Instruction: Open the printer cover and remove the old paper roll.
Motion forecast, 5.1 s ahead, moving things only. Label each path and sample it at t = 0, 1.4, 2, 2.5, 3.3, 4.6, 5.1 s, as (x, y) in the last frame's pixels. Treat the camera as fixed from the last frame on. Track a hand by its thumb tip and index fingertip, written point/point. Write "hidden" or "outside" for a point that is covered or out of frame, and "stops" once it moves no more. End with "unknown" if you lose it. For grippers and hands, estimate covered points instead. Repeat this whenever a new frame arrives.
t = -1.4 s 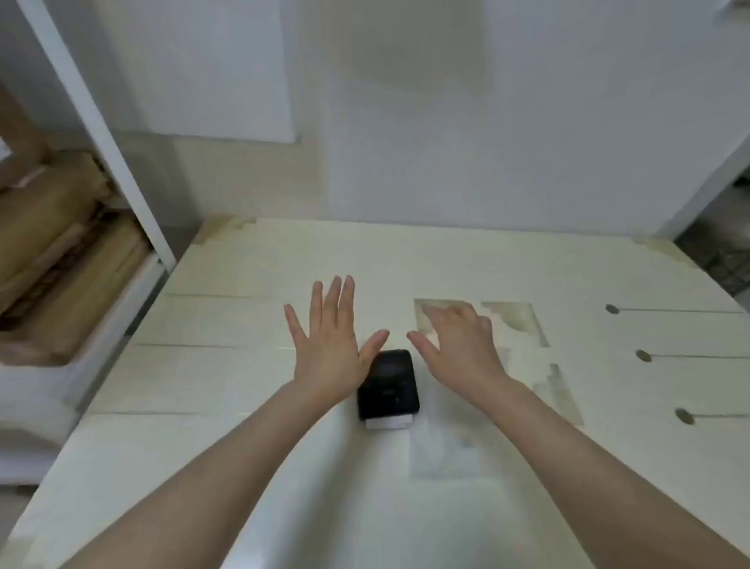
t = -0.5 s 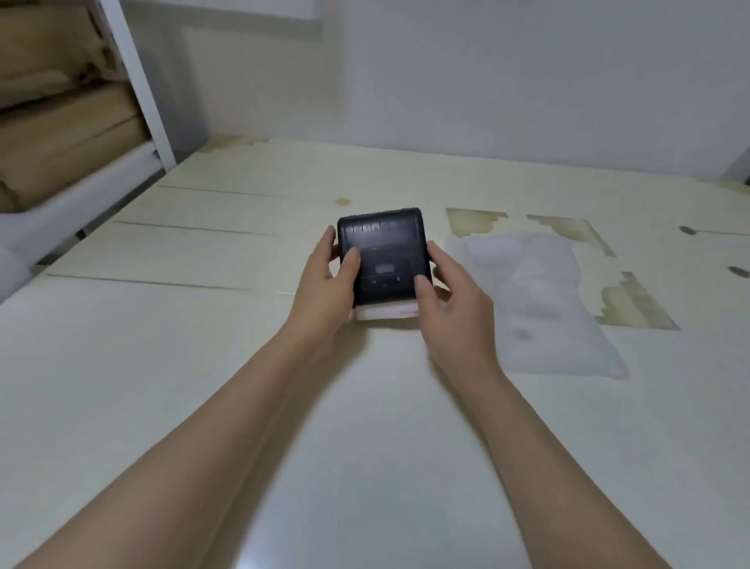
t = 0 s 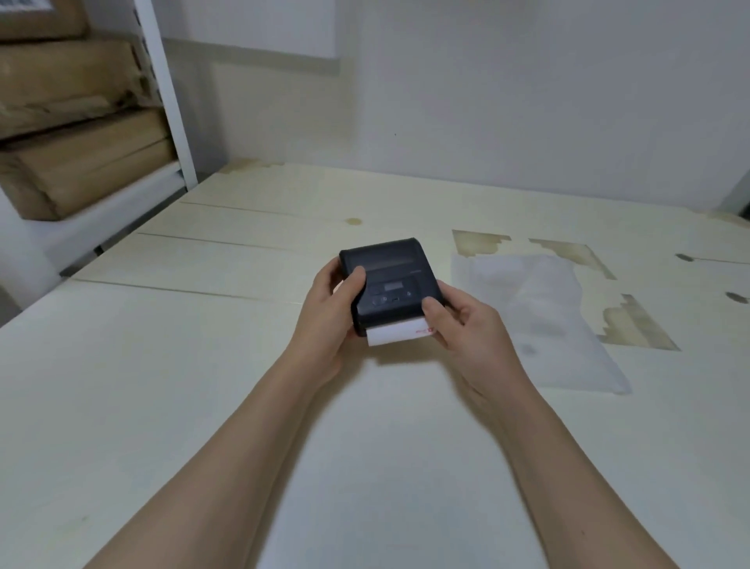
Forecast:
black portable printer: (391, 284) (384, 309) (383, 303) (386, 301) (390, 283) stops
flat old label paper with red print: (398, 332) (383, 355) (382, 335) (382, 335) (382, 335) (403, 332) (415, 316)
left hand: (362, 269)/(364, 257) (353, 298)/(339, 266) (349, 315)/(354, 267) (353, 283)/(341, 235) (369, 213)/(360, 218) (372, 277)/(343, 252) (404, 330)/(385, 294)
right hand: (427, 300)/(412, 279) (443, 300)/(434, 286) (442, 301)/(434, 286) (462, 282)/(457, 268) (437, 283)/(443, 253) (415, 332)/(403, 318) (424, 345)/(409, 332)

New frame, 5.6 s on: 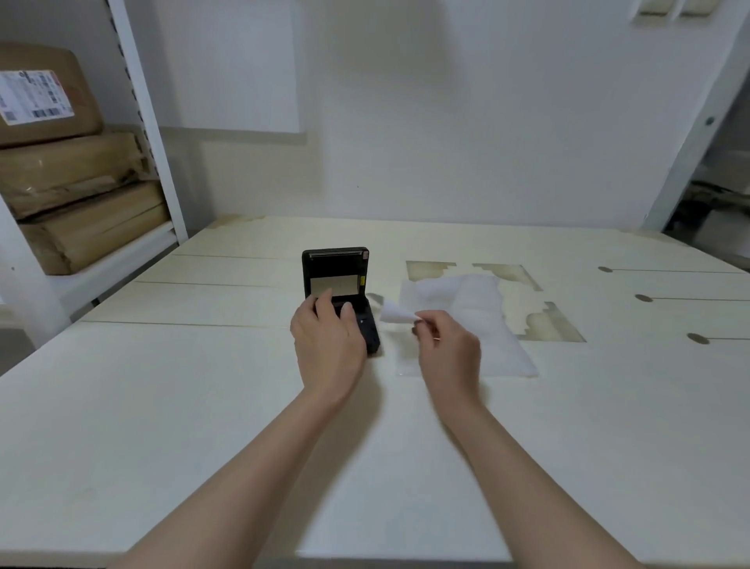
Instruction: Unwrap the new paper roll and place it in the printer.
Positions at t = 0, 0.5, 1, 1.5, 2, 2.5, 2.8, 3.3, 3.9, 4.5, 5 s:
flat old label paper with red print: (400, 313) (533, 339) (551, 340) (576, 341) stops
translucent white plastic bag: (469, 323) (456, 323) (451, 314) (451, 313) (469, 314) (469, 335) (461, 334) (465, 354) (460, 315) (462, 305) (463, 301)
left hand: (342, 307)/(325, 291) (455, 365)/(456, 353) (403, 344)/(414, 336) (497, 332)/(491, 335) (406, 329)/(408, 331) (422, 310)/(417, 320) (427, 284)/(393, 279) (433, 274)/(439, 278) (420, 261)/(424, 268) (463, 375)/(450, 320) (459, 343)/(453, 342)
right hand: (426, 324)/(417, 317) (535, 362)/(542, 341) (505, 352)/(502, 337) (509, 344)/(501, 341) (565, 347)/(555, 342) (566, 318)/(554, 309) (492, 300)/(513, 289) (488, 289)/(489, 300) (493, 255)/(488, 248) (480, 370)/(480, 322) (489, 342)/(489, 340)

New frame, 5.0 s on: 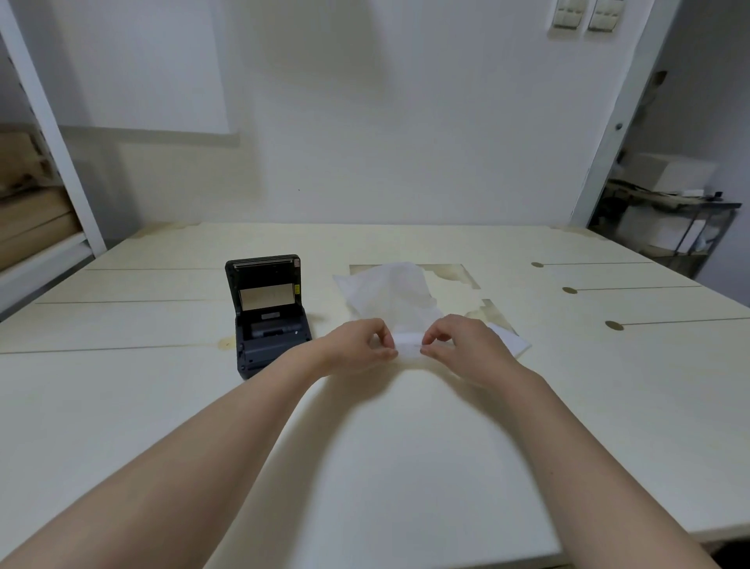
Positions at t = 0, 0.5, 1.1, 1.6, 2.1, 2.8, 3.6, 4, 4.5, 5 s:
translucent white plastic bag: (394, 306) (393, 306) (395, 308) (393, 305) (377, 312) stops
new white paper roll: (408, 345) (401, 345) (401, 347) (396, 342) (411, 318) (389, 324) (384, 365) (366, 344) (315, 320) (289, 311)
left hand: (395, 348)/(389, 347) (391, 328)/(388, 340) (369, 326)/(387, 330) (375, 358)/(387, 302) (392, 360)/(406, 332) (376, 308)/(382, 299) (374, 340)/(378, 334) (352, 328)/(357, 316) (295, 305)/(293, 293) (273, 305)/(268, 291)
right hand: (423, 344)/(424, 343) (417, 334)/(421, 340) (424, 337)/(413, 320) (402, 347)/(401, 325) (412, 333)/(415, 309) (389, 329)/(388, 310) (413, 311)/(411, 319) (404, 295)/(406, 298) (327, 319)/(335, 298) (287, 307)/(281, 313)

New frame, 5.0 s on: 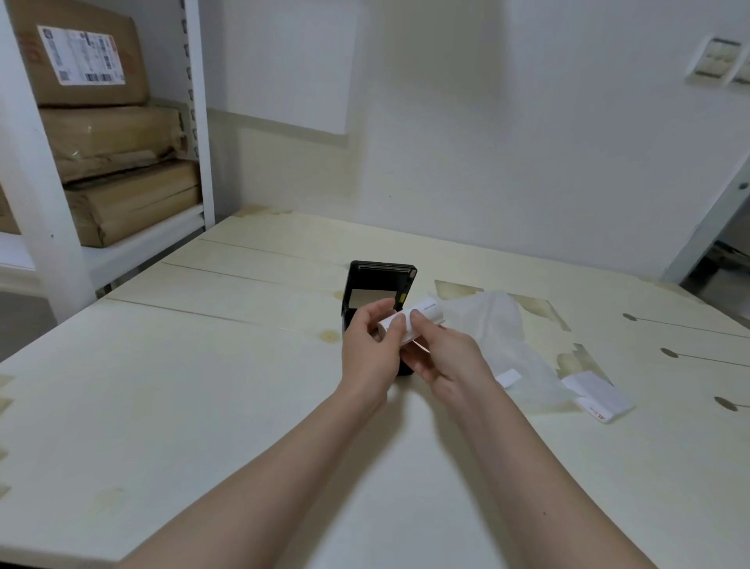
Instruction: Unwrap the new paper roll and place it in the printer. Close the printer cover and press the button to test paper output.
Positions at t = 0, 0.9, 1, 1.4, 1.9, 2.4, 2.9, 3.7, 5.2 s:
black portable printer: (377, 314) (377, 314) (377, 314) (378, 318) (379, 317) (378, 317) (379, 318) (378, 317) (378, 334)
new white paper roll: (411, 321) (381, 305) (373, 311) (372, 328) (376, 328) (372, 335) (376, 342) (376, 352) (378, 377)
left hand: (401, 313)/(395, 299) (343, 313)/(346, 289) (345, 318)/(347, 292) (372, 354)/(359, 301) (378, 370)/(366, 301) (380, 369)/(372, 323) (385, 367)/(368, 340) (362, 348)/(369, 332) (368, 373)/(364, 296)
right hand: (410, 317)/(402, 322) (391, 318)/(379, 292) (383, 321)/(371, 299) (383, 325)/(375, 320) (389, 320)/(383, 327) (394, 352)/(388, 350) (399, 370)/(392, 363) (388, 361)/(396, 330) (403, 359)/(393, 337)

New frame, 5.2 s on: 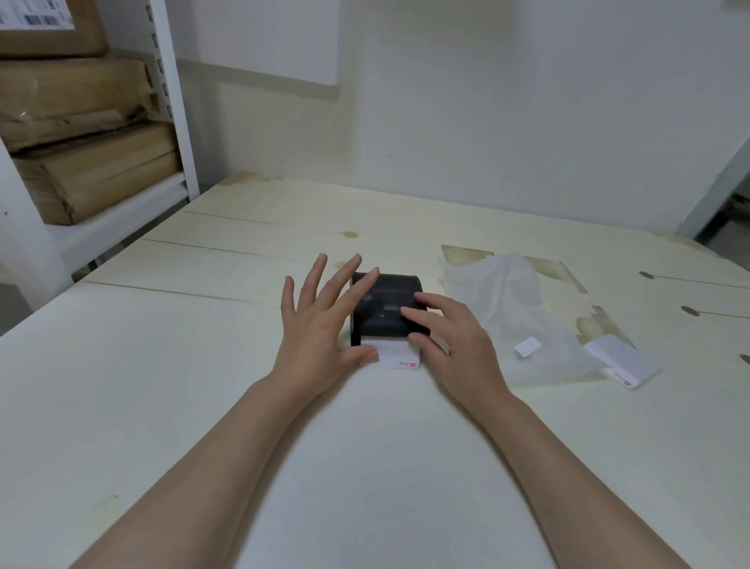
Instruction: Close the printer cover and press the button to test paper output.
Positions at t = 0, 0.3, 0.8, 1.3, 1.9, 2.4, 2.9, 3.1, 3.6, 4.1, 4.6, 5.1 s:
black portable printer: (388, 307) (389, 309) (388, 308) (391, 319) (409, 283) (404, 301) (398, 313) (404, 311) (384, 288) (405, 290) (414, 298) (393, 287)
new white paper roll: (391, 353) (391, 353) (391, 353) (384, 364) (362, 282) (378, 258) (377, 266) (375, 264) (334, 281) (387, 337) (406, 351) (392, 337)
left hand: (379, 350)/(371, 267) (382, 357)/(383, 291) (369, 318)/(382, 298) (359, 324)/(360, 294) (389, 295)/(389, 300) (360, 273)/(375, 276) (367, 279)/(367, 271) (368, 277)/(365, 274) (353, 277)/(330, 280) (384, 300)/(386, 282) (402, 319)/(378, 279) (389, 306)/(357, 264)
right hand: (417, 333)/(405, 309) (416, 336)/(404, 315) (427, 327)/(408, 307) (416, 262)/(415, 298) (437, 281)/(425, 281) (440, 278)/(421, 287) (452, 283)/(428, 321) (467, 282)/(429, 306) (411, 285)/(414, 292) (449, 273)/(427, 282) (458, 274)/(428, 280) (432, 285)/(415, 272)

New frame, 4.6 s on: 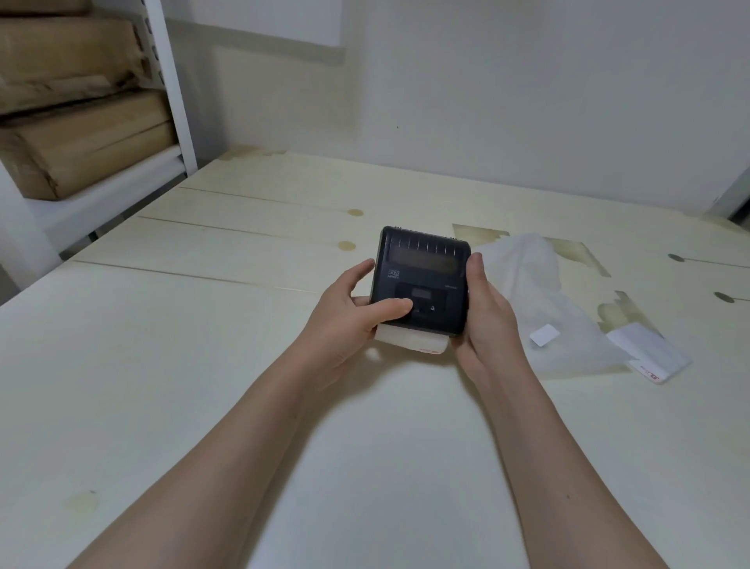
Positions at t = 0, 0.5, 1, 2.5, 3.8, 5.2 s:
black portable printer: (421, 282) (398, 269) (395, 270) (396, 260) (406, 261) (407, 261)
new white paper roll: (411, 339) (396, 323) (393, 322) (395, 316) (402, 315) (403, 315)
left hand: (407, 305)/(382, 260) (393, 290)/(359, 244) (390, 290)/(364, 243) (386, 285)/(362, 235) (389, 276)/(364, 231) (393, 276)/(367, 232)
right hand: (471, 255)/(437, 262) (442, 267)/(422, 252) (441, 271)/(427, 249) (444, 265)/(431, 244) (427, 283)/(437, 247) (427, 283)/(437, 249)

